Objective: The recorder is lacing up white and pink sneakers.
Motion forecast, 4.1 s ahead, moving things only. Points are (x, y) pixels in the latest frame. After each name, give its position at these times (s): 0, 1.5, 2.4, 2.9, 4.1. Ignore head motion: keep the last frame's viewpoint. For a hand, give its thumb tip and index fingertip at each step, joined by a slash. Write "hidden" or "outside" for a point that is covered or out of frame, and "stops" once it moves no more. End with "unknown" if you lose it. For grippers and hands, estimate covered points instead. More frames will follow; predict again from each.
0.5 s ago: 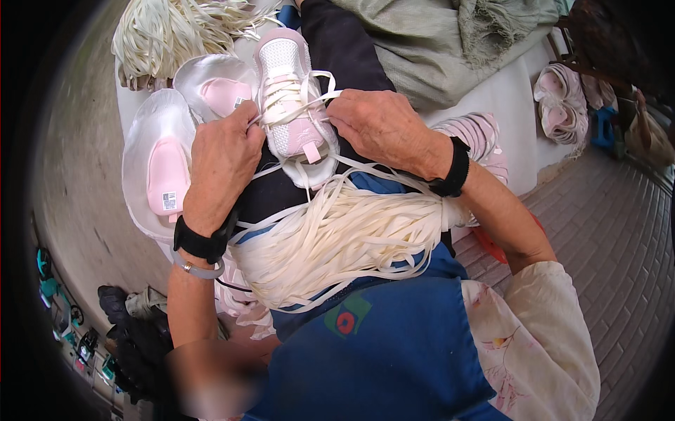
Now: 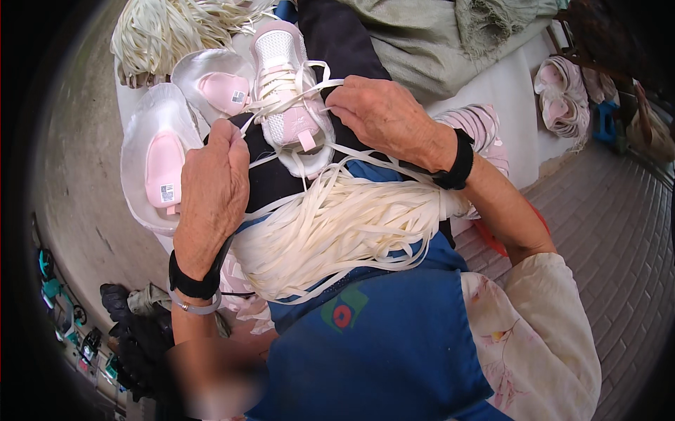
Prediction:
left hand: (239, 136)/(233, 139) (252, 124)/(251, 123) (262, 124)/(263, 124) (256, 120)/(254, 115) (265, 125)/(269, 118)
right hand: (337, 110)/(338, 105) (328, 101)/(336, 102) (329, 100)/(336, 101) (328, 120)/(339, 108) (316, 118)/(320, 111)

